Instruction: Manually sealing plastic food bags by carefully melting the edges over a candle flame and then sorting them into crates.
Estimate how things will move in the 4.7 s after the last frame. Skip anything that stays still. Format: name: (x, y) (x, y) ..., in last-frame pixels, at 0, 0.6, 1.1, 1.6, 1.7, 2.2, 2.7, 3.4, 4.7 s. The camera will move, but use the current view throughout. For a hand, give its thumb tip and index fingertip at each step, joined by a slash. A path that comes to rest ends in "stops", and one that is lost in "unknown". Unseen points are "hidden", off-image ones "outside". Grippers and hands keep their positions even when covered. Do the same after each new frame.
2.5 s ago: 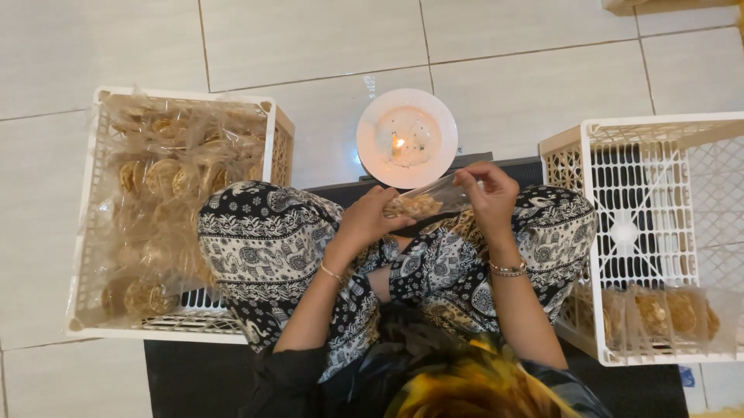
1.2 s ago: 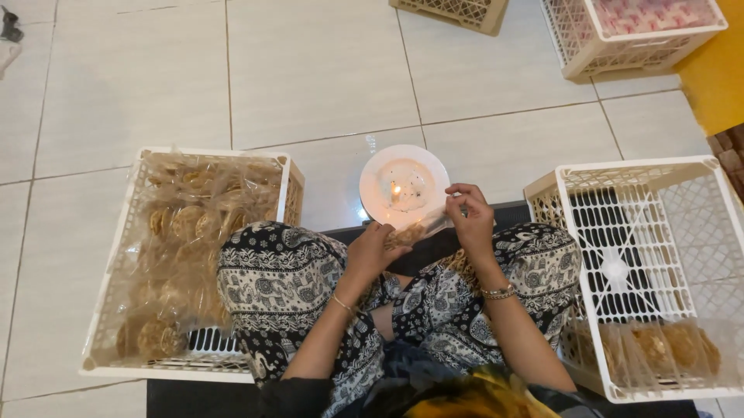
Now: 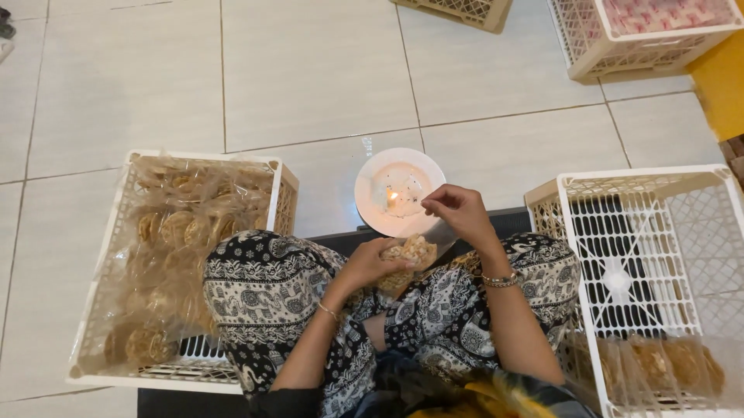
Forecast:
clear plastic bag of crackers: (416, 250) (410, 243) (403, 225) (397, 232) (395, 234) (383, 235) (391, 230) (388, 229) (384, 233)
left hand: (419, 266)/(404, 248) (417, 266)/(403, 245) (413, 243)/(391, 220) (396, 232)/(387, 213) (383, 223)/(379, 211) (373, 214)/(372, 212) (370, 213)/(375, 216) (361, 206)/(369, 208) (361, 212)/(364, 205)
right hand: (426, 205)/(425, 202) (425, 207)/(423, 208) (420, 213)/(436, 163) (407, 214)/(411, 219) (405, 214)/(406, 218) (402, 206)/(397, 212) (413, 199)/(409, 199) (410, 198)/(407, 199) (401, 221)/(398, 202)

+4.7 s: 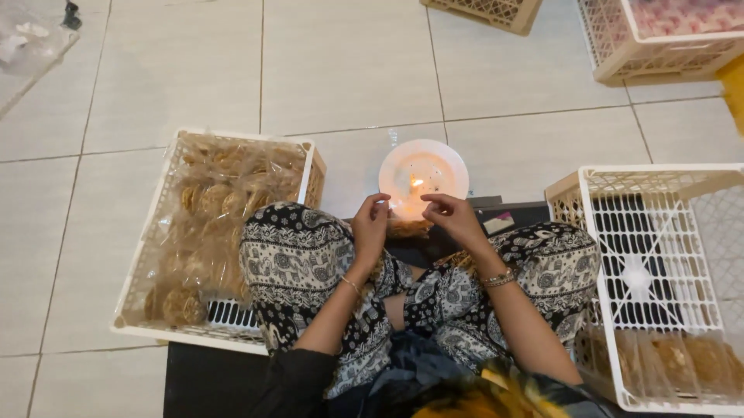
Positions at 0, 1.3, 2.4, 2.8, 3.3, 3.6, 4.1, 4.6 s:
clear plastic bag of crackers: (408, 225) (421, 222) stops
left hand: (387, 204)/(390, 198) (419, 214)/(417, 207) (417, 203)/(413, 208) (418, 203)/(415, 212) (416, 204)/(413, 215) stops
right hand: (424, 215)/(422, 197) (428, 210)/(428, 210) (432, 204)/(431, 200) (435, 200)/(432, 199) (427, 210)/(426, 205) stops

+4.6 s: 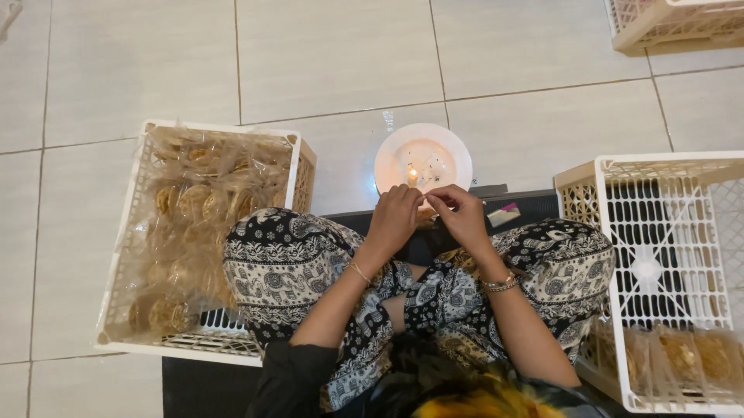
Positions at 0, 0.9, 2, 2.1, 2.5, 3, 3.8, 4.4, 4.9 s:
right hand: (428, 200)/(427, 195) (431, 197)/(433, 200) (439, 186)/(427, 189) (434, 189)/(425, 190) (428, 193)/(426, 195) (446, 185)/(434, 188) (427, 196)/(422, 196) (434, 191)/(429, 191) (442, 188)/(439, 189)

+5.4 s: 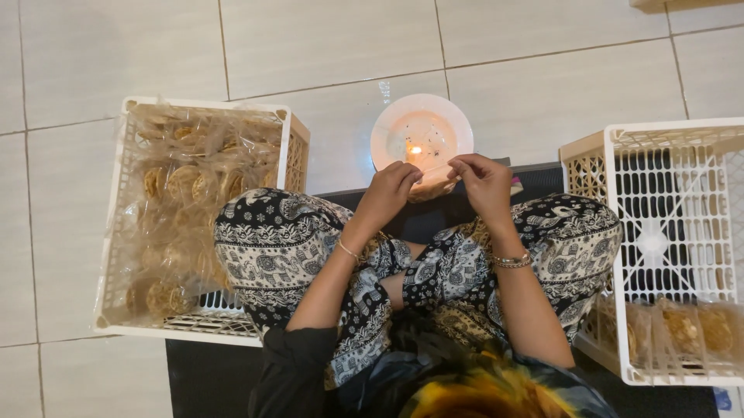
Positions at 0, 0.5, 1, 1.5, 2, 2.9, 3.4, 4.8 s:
left hand: (418, 173)/(420, 178) (414, 172)/(417, 177) (409, 170)/(411, 177) (403, 168)/(398, 182) (395, 157)/(397, 158) (418, 169)/(413, 178) (424, 173)/(420, 181) (421, 177)/(416, 185)
right hand: (453, 162)/(448, 164) (460, 159)/(455, 160) (461, 158)/(457, 160) (457, 159)/(452, 162) (443, 167)/(438, 167) (434, 172)/(430, 167) (436, 171)/(431, 170) (445, 170)/(439, 171)

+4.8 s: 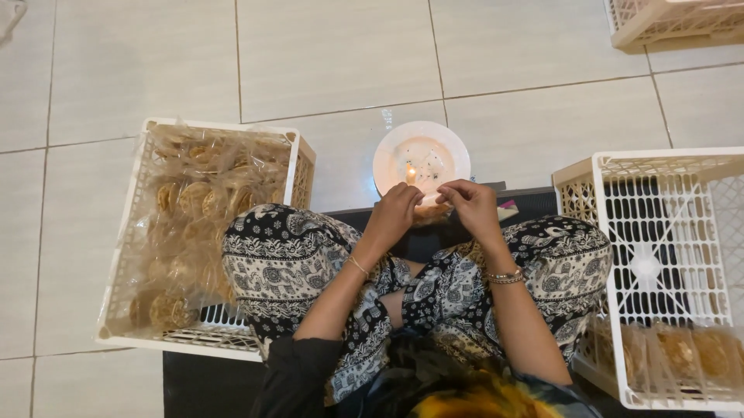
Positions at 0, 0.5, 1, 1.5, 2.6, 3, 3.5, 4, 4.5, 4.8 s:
clear plastic bag of crackers: (431, 211) (429, 209) (426, 210) (420, 211) (410, 211) (420, 214) (421, 215) (413, 211) (406, 213) (408, 215)
left hand: (421, 196)/(417, 204) (413, 191)/(409, 200) (404, 187)/(402, 197) (392, 184)/(391, 198) (383, 177)/(380, 181) (417, 191)/(412, 194) (417, 199)/(413, 208) (408, 192)/(410, 205) stops
right hand: (443, 190)/(438, 191) (448, 186)/(444, 185) (447, 185)/(443, 185) (442, 186)/(436, 186) (426, 193)/(419, 192) (423, 197)/(418, 195) (426, 199)/(426, 189) (432, 192)/(427, 178) (414, 204)/(412, 192) (416, 202)/(414, 199)

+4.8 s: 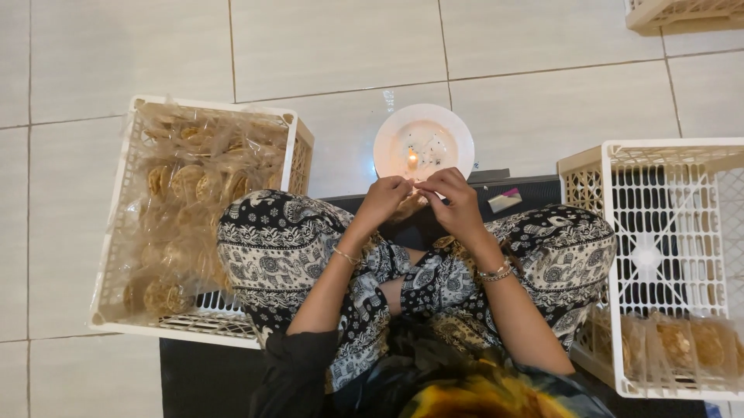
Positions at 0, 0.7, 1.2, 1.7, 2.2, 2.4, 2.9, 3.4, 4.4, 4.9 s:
clear plastic bag of crackers: (410, 203) (422, 196) (421, 192) (422, 193) (411, 188) (408, 190) (404, 190) (405, 189) (414, 190) (422, 192)
left hand: (410, 185)/(413, 193) (419, 188)/(420, 186) (418, 179)/(419, 184) (417, 180)/(419, 184) (405, 174)/(410, 178) (399, 172)/(406, 174) (395, 172)/(402, 173) (392, 174)/(397, 174) (405, 172)/(409, 178) (417, 178)/(418, 183)
right hand: (420, 189)/(417, 187) (430, 183)/(427, 183) (436, 178)/(431, 168) (434, 178)/(432, 170) (363, 255)/(373, 221) (358, 271)/(362, 225) (362, 266)/(358, 223) (366, 263)/(359, 227) (448, 171)/(443, 160) (429, 178)/(428, 174)

